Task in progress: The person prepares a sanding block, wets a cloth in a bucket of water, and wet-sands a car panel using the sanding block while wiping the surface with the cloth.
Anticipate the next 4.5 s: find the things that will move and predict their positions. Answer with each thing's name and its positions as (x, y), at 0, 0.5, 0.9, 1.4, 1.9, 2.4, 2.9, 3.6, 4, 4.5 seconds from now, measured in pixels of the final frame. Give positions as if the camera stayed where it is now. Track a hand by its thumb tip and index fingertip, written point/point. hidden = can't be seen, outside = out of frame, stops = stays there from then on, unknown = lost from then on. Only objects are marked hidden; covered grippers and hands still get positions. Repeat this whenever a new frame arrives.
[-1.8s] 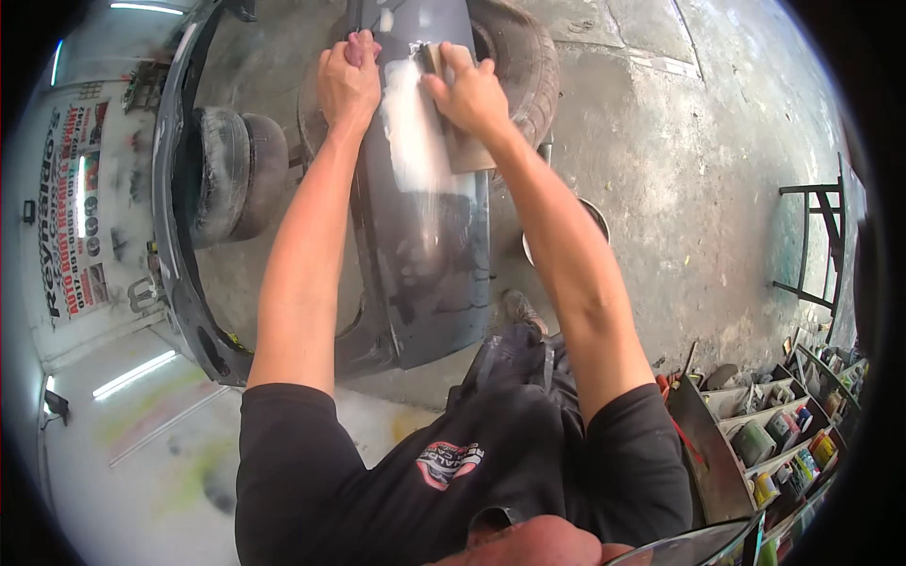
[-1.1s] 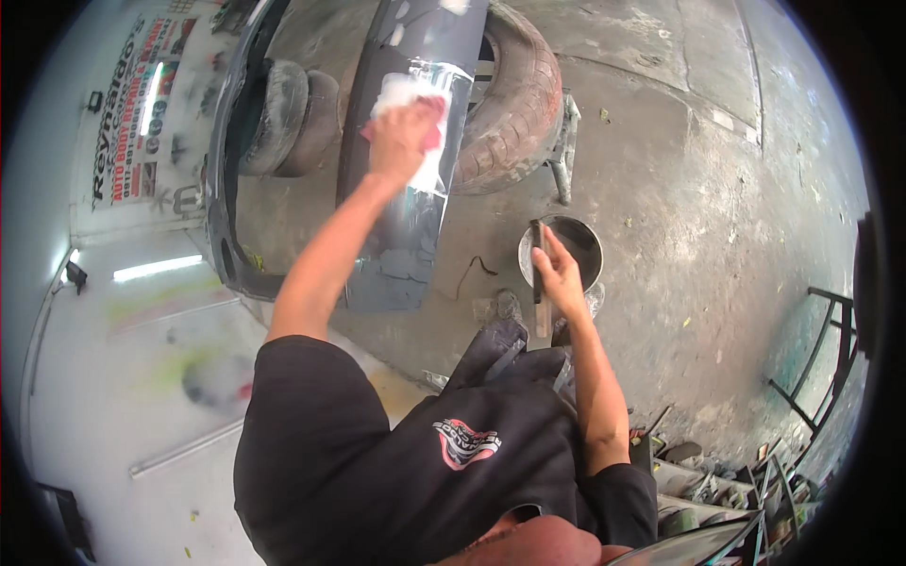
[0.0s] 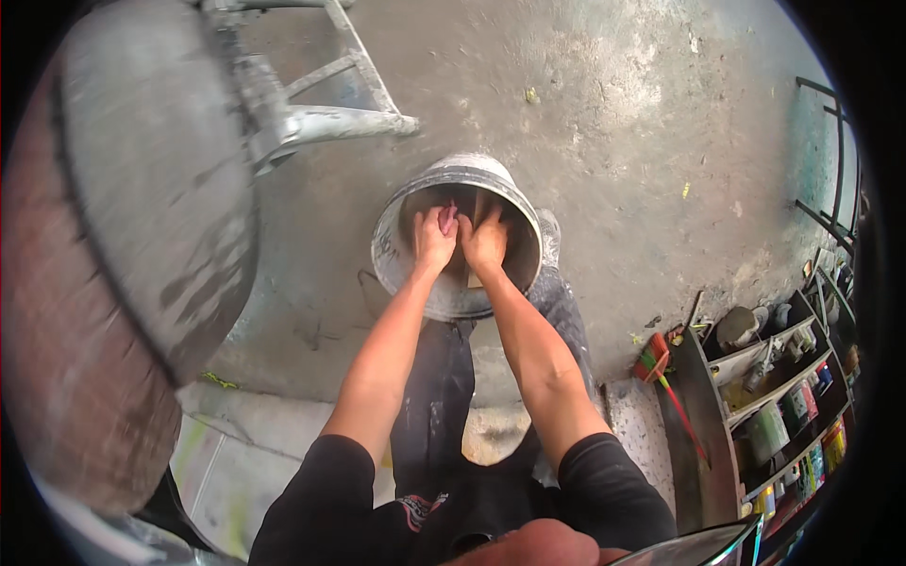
sanding block wrapped in tan sandpaper: (481, 241) (478, 251) (481, 331) outside (193, 552) (174, 561) (179, 564) (63, 460) (56, 449) (70, 473)
pink cloth: (447, 219) (445, 222) (449, 303) outside hidden hidden hidden hidden hidden hidden
left hand: (456, 223)/(445, 209) (459, 234)/(451, 222) (426, 276)/(455, 279) unknown
right hand: (458, 218)/(493, 204) (451, 214)/(468, 216) (479, 302)/(463, 292) outside/(184, 528) (198, 544)/(141, 544) (182, 551)/(134, 555) (177, 548)/(124, 551) unknown

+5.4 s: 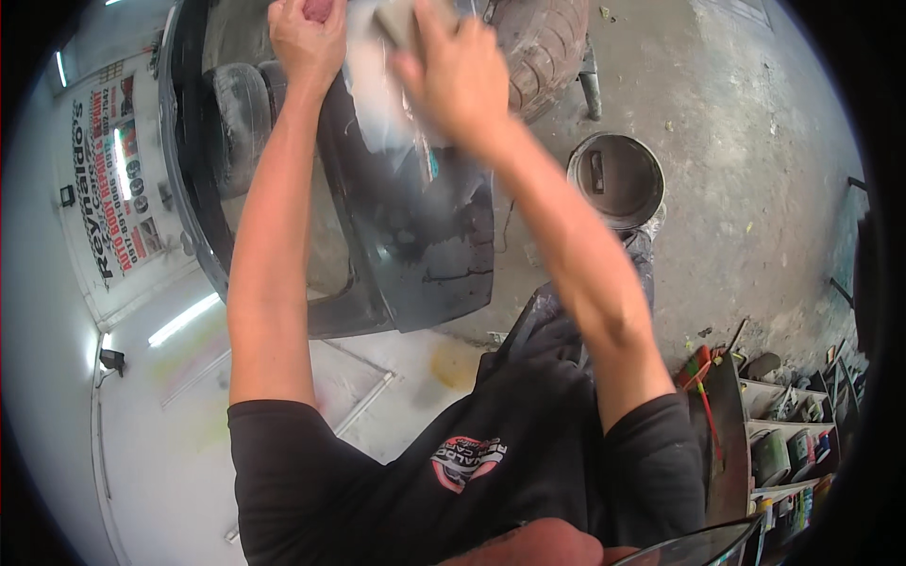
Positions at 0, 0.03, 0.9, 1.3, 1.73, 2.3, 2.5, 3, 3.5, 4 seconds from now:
sanding block wrapped in tan sandpaper: (437, 57) (424, 88) (449, 55) (437, 76) (443, 153) (440, 57) (442, 132) (454, 156) (458, 172) (426, 178)
pink cloth: (317, 8) (314, 14) outside (311, 4) (299, 12) (327, 1) (306, 22) (307, 20) (309, 18) (302, 16)
left hand: outside outside outside outside outside/(303, 0) outside (328, 15)/(302, 15) (329, 17)/(305, 19) (333, 10)/(305, 13) outside/(304, 5)
right hand: (403, 59)/(422, 12) (399, 102)/(413, 45) (409, 30)/outside (402, 81)/(420, 25) (414, 161)/(425, 96) (404, 50)/(439, 7) (409, 145)/(436, 83) (422, 174)/(451, 114) (424, 187)/(455, 118) (402, 192)/(376, 140)

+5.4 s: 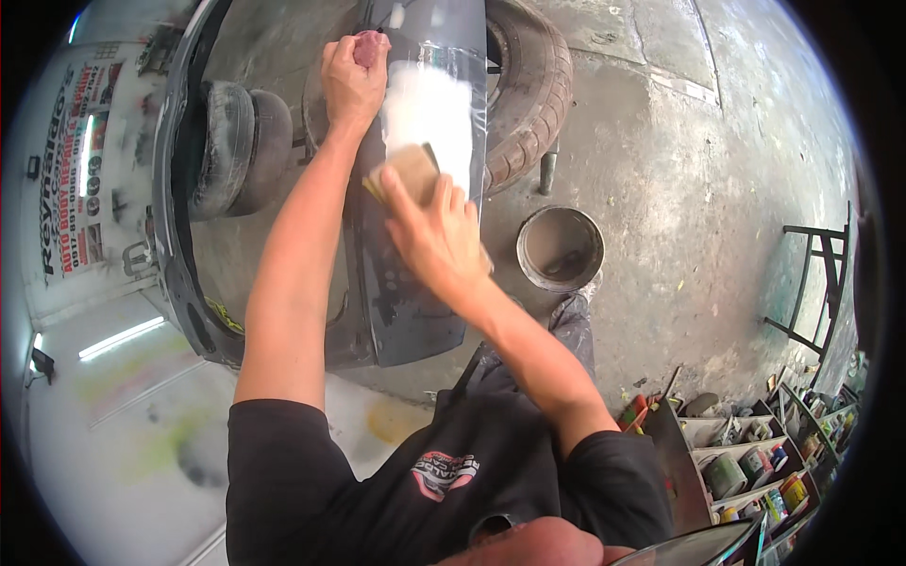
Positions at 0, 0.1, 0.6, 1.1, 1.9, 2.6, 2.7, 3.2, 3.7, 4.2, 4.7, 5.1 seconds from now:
sanding block wrapped in tan sandpaper: (428, 215) (433, 198) (450, 133) (470, 116) (421, 175) (436, 123) (429, 175) (433, 195) (435, 161) (455, 154) (429, 231) (426, 213)
left hand: (388, 41)/(373, 45) (384, 38)/(370, 43) (390, 35)/(378, 42) (402, 28)/(386, 37) (373, 36)/(368, 46) (369, 32)/(366, 42) (362, 33)/(358, 43) (361, 30)/(352, 37) (365, 30)/(361, 37) (361, 26)/(358, 36) (372, 28)/(364, 34) (369, 34)/(370, 45)
right hand: (395, 219)/(387, 172) (403, 201)/(394, 154) (422, 131)/(431, 88) (445, 90)/(465, 56) (396, 188)/(384, 136) (407, 122)/(415, 74) (402, 176)/(401, 123) (406, 209)/(400, 152) (407, 170)/(403, 118) (430, 150)/(440, 103) (402, 230)/(390, 181) (400, 202)/(397, 150)

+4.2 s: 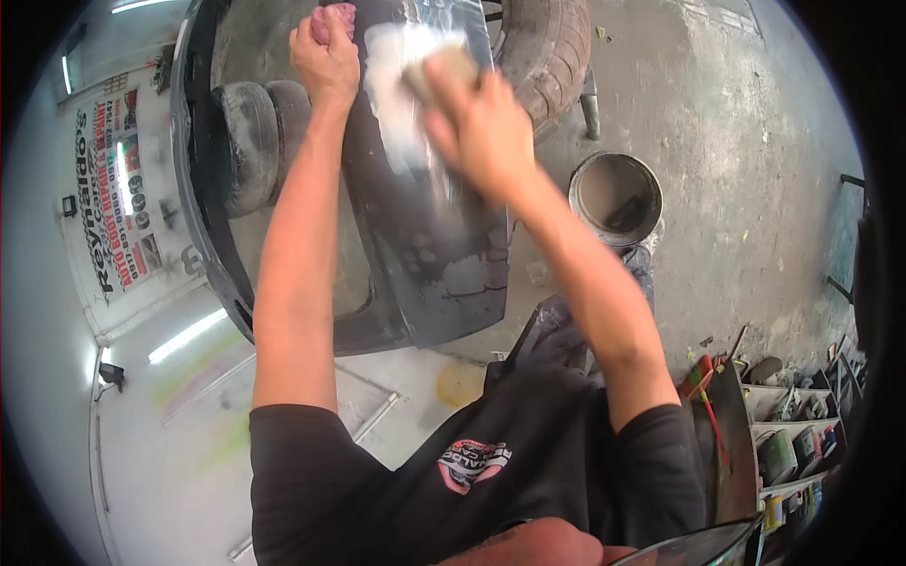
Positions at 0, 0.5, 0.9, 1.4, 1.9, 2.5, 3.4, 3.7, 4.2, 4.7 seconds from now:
sanding block wrapped in tan sandpaper: (462, 117) (445, 205) (439, 187) (446, 177) (464, 113) (463, 191) (456, 149) (470, 105) (462, 147) (454, 188)
pink cloth: (333, 24) (335, 27) (337, 32) (335, 31) (339, 29) (345, 27) (353, 22) (359, 21) (355, 22) (350, 21)
left hand: (329, 12)/(333, 21) (338, 11)/(337, 18) (337, 17)/(345, 26) (338, 16)/(337, 25) (342, 14)/(343, 18) (343, 12)/(351, 22) (345, 12)/(352, 22) (355, 8)/(362, 17) (349, 11)/(357, 21) (324, 11)/(356, 22)
right hand: (434, 119)/(431, 68) (419, 207)/(389, 162) (413, 179)/(392, 127) (422, 177)/(405, 121) (431, 116)/(438, 64) (437, 204)/(419, 149) (427, 159)/(413, 103) (432, 109)/(441, 54) (428, 157)/(418, 103) (438, 206)/(405, 157)

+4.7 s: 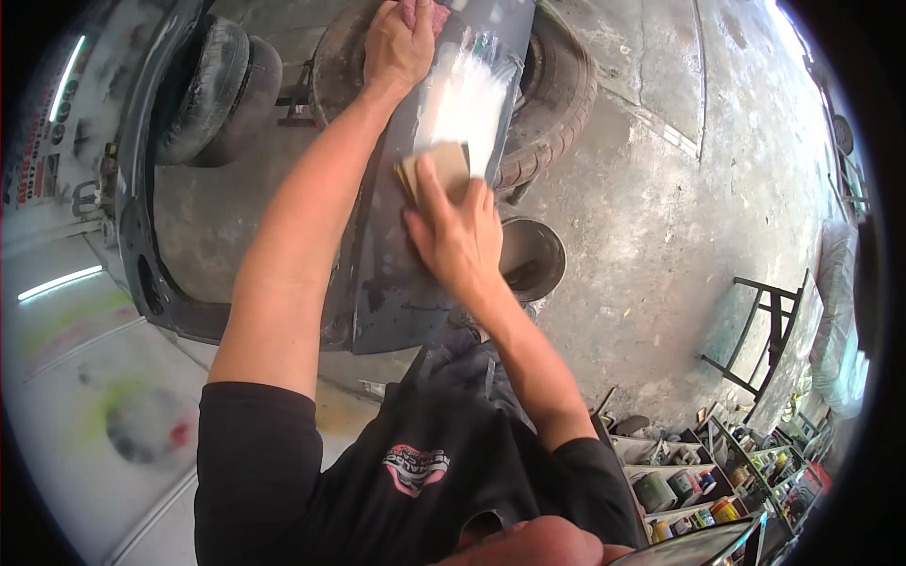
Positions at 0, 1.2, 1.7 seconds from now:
sanding block wrapped in tan sandpaper: (446, 207) (513, 93) (542, 290)
pink cloth: (422, 16) (440, 14) (559, 32)
left hand: outside/(431, 21) (469, 7)/outside (483, 73)/outside
right hand: (417, 218)/(418, 161) (500, 61)/(527, 39) (523, 280)/(549, 236)

